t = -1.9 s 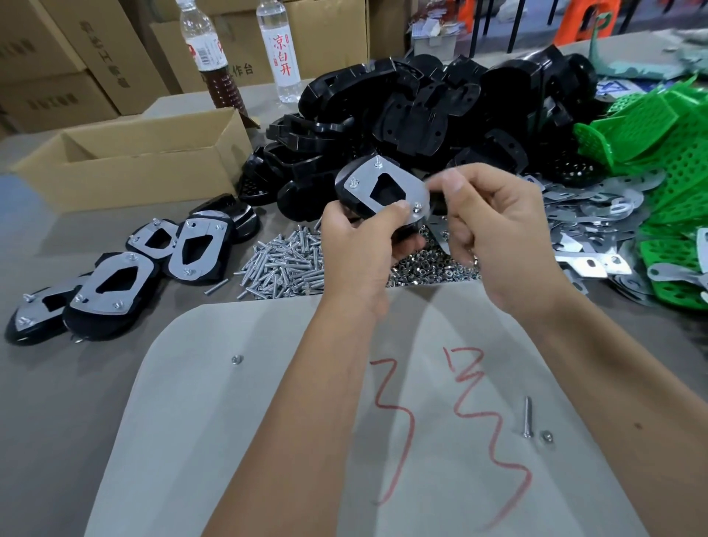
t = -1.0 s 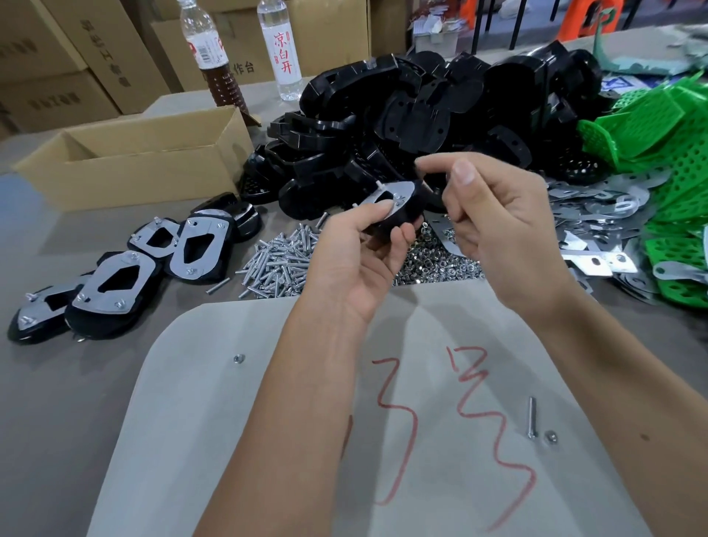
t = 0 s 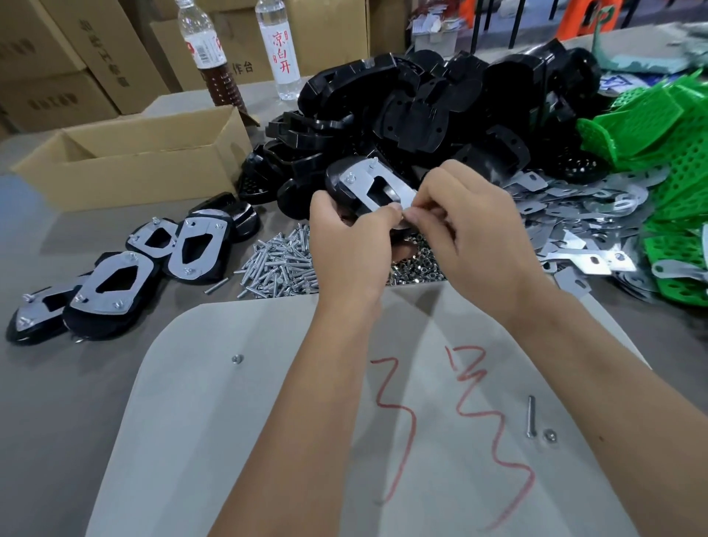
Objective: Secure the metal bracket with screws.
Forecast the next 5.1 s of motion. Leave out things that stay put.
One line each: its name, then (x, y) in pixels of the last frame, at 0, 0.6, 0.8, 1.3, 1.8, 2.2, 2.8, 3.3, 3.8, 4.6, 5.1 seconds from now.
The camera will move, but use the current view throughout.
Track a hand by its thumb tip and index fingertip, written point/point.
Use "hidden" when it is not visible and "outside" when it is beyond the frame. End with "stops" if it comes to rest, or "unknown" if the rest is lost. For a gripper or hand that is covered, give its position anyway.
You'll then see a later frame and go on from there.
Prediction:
assembled black pedal with metal bracket: (373, 190) (389, 180) (377, 185) (372, 188) (382, 192) (383, 191) (390, 189) (395, 198) (400, 206) (131, 284) (120, 270)
left hand: (393, 214)/(369, 206) (411, 216)/(384, 196) (402, 216)/(374, 202) (400, 217)/(368, 206) (412, 216)/(376, 213) (415, 217)/(377, 213) (405, 222)/(377, 215) (387, 182)/(381, 218) (373, 205)/(362, 199) (88, 301)/(65, 288) (118, 285)/(67, 263)
right hand: (415, 204)/(423, 215) (415, 188)/(448, 231) (420, 203)/(434, 217) (417, 210)/(429, 224) (415, 201)/(445, 233) (422, 204)/(453, 238) (426, 205)/(445, 233) (410, 227)/(405, 207) (414, 194)/(408, 200) (118, 312)/(114, 300) (189, 269)/(158, 263)

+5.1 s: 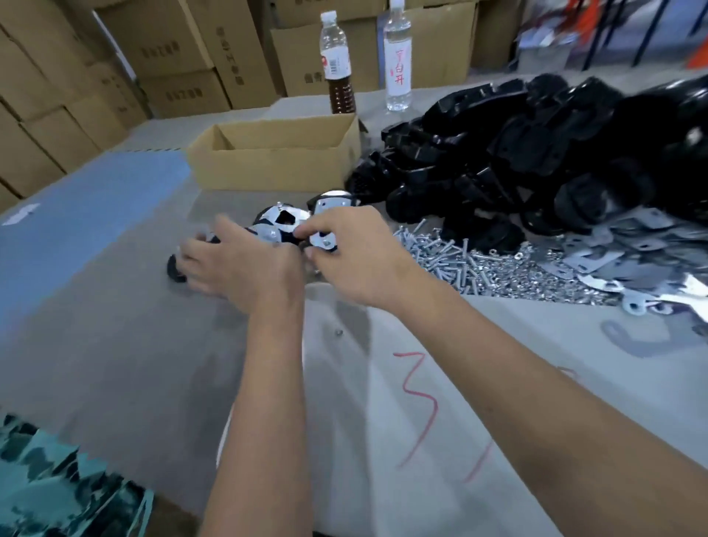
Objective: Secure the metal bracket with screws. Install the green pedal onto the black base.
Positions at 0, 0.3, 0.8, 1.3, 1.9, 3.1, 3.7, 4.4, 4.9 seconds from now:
assembled black pedal with metal bracket: (252, 241) (248, 256) stops
black plastic pedal base: (606, 197) (606, 197) (600, 197) (618, 180) (667, 235) (536, 234) (503, 221) (538, 225) (546, 250)
green perforated pedal plate: hidden hidden hidden hidden hidden (608, 200) (520, 223) (555, 232) (553, 255)
left hand: (264, 253)/(232, 229) (512, 239)/(518, 228) (562, 246)/(570, 226) (586, 225)/(574, 189) (689, 250)/(634, 230) (523, 200)/(502, 232) (469, 174)/(490, 208) (521, 193)/(520, 215) (518, 161)/(505, 240)
right hand: (321, 249)/(298, 240) (548, 238)/(516, 238) (569, 231)/(606, 179) (611, 184)/(627, 193) outside (636, 210)/(654, 186) (548, 253)/(527, 232) (566, 221)/(559, 209) (570, 204)/(601, 261)

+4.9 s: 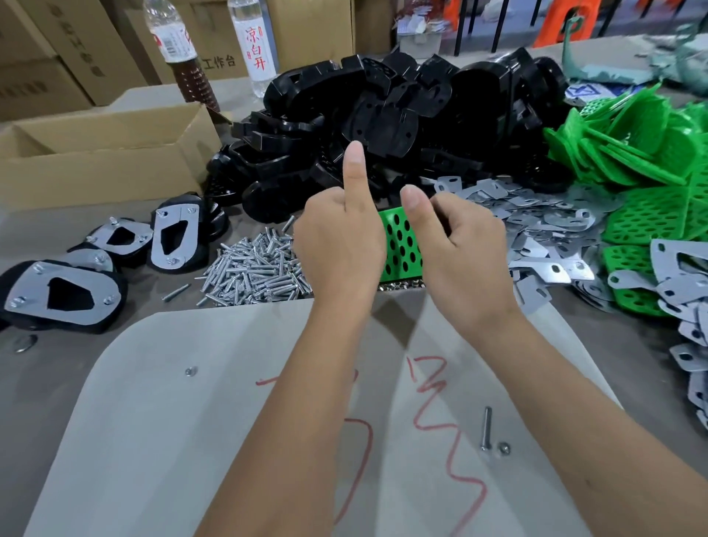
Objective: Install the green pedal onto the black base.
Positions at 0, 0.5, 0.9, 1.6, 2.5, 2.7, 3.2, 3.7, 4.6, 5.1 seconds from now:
black plastic pedal base: (396, 238) (420, 226) (426, 226) (445, 243) (430, 259) (444, 244) (438, 247) (438, 241) (424, 228) (406, 199)
green perforated pedal plate: (400, 244) (424, 225) (436, 223) (454, 240) (431, 261) (447, 241) (443, 248) (448, 238) (434, 226) (419, 189)
left hand: (350, 145)/(354, 233) (418, 197)/(400, 216) (433, 236)/(407, 218) (444, 249)/(434, 229) (442, 166)/(394, 238) (449, 169)/(401, 229) (480, 206)/(421, 246) (452, 238)/(424, 237) (427, 214)/(414, 219) (391, 190)/(387, 202)
right hand: (406, 187)/(443, 243) (449, 172)/(458, 225) (475, 161)/(476, 214) (495, 176)/(510, 225) (463, 179)/(479, 238) (488, 177)/(499, 235) (474, 192)/(496, 232) (483, 158)/(503, 222) (481, 163)/(478, 218) (423, 187)/(425, 181)

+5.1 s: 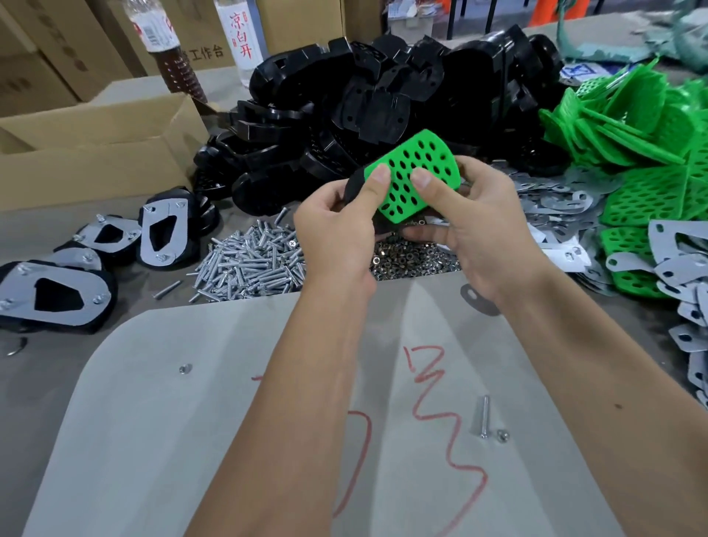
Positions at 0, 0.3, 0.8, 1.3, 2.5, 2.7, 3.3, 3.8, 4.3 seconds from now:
black plastic pedal base: (398, 186) (409, 193) (423, 197) (393, 214) (413, 216) (425, 205) (427, 195) (376, 207) (386, 203)
green perforated pedal plate: (412, 176) (416, 181) (426, 187) (395, 205) (413, 205) (426, 192) (429, 182) (380, 196) (463, 162)
left hand: (383, 178)/(379, 190) (374, 177)/(386, 192) (389, 197)/(395, 203) (370, 150)/(380, 179) (393, 164)/(396, 203) (405, 204)/(408, 214) (398, 191)/(398, 215) (314, 142)/(357, 211) (289, 149)/(373, 205)
right hand: (415, 173)/(418, 168) (425, 180)/(423, 169) (447, 158)/(423, 172) (410, 168)/(389, 180) (441, 153)/(427, 182) (465, 144)/(446, 180) (469, 139)/(456, 170) (367, 223)/(379, 185) (482, 138)/(442, 113)

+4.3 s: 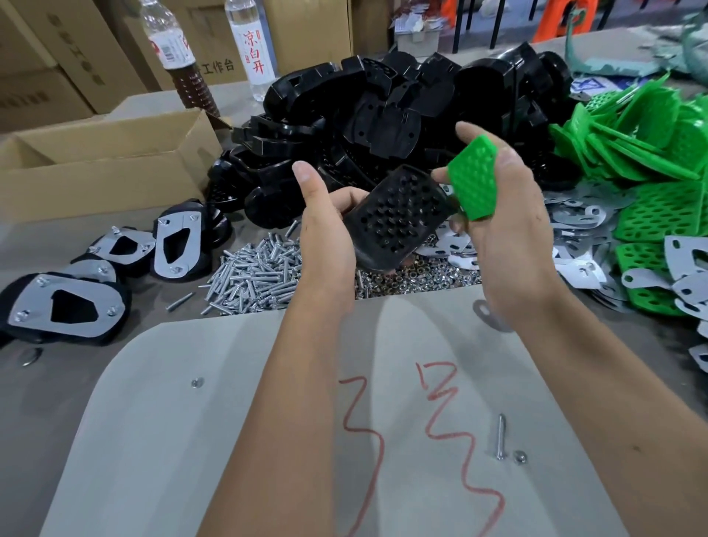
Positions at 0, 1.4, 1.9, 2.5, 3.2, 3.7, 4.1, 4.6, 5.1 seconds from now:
black plastic pedal base: (398, 218) (402, 228) (406, 238) (408, 231) (390, 247) (412, 257) (416, 262) (425, 271) (398, 241)
green perforated pedal plate: (476, 178) (408, 226) (409, 237) (411, 227) (391, 244) (415, 261) (418, 265) (434, 267) (402, 230)
left hand: (303, 165)/(385, 220) (365, 176)/(382, 231) (389, 168)/(371, 246) (392, 180)/(392, 227) (341, 157)/(353, 230) (402, 163)/(388, 234) (411, 162)/(385, 242) (457, 188)/(415, 251) (382, 160)/(367, 231)
right hand: (496, 155)/(455, 131) (395, 222)/(423, 199) (388, 232)/(430, 215) (395, 219)/(408, 223) (403, 186)/(407, 254) (423, 185)/(459, 242) (423, 184)/(429, 253) (467, 157)/(456, 246) (419, 176)/(424, 241)

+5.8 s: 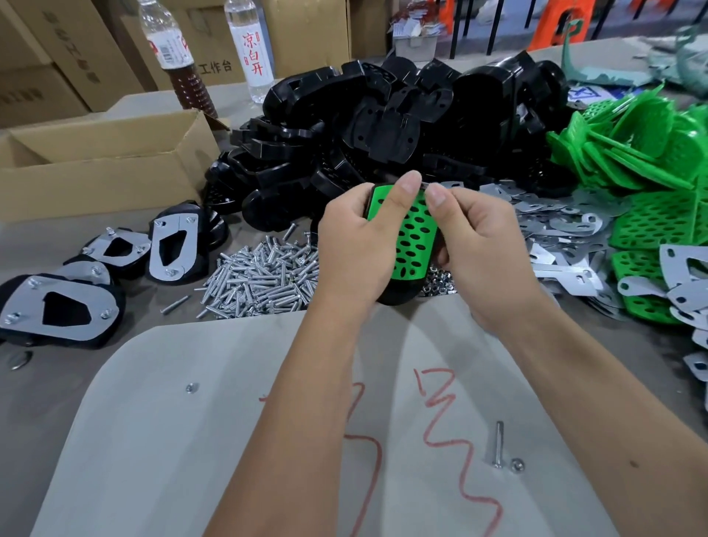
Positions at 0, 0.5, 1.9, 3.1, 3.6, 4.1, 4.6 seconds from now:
black plastic pedal base: (403, 244) (381, 239) (384, 277) (408, 227) (408, 216) (422, 201) (423, 203)
green perforated pedal plate: (405, 233) (379, 224) (378, 282) (399, 232) (397, 224) (410, 205) (410, 206)
left hand: (414, 174)/(402, 220) (365, 158)/(362, 237) (360, 151)/(337, 231) (385, 166)/(353, 237) (375, 170)/(354, 237) (393, 204)/(377, 216) (393, 210)/(379, 216)
right hand: (430, 184)/(425, 231) (393, 219)/(425, 256) (378, 255)/(419, 268) (424, 204)/(420, 227) (424, 216)/(415, 213) (445, 200)/(435, 198) (445, 199)/(436, 200)

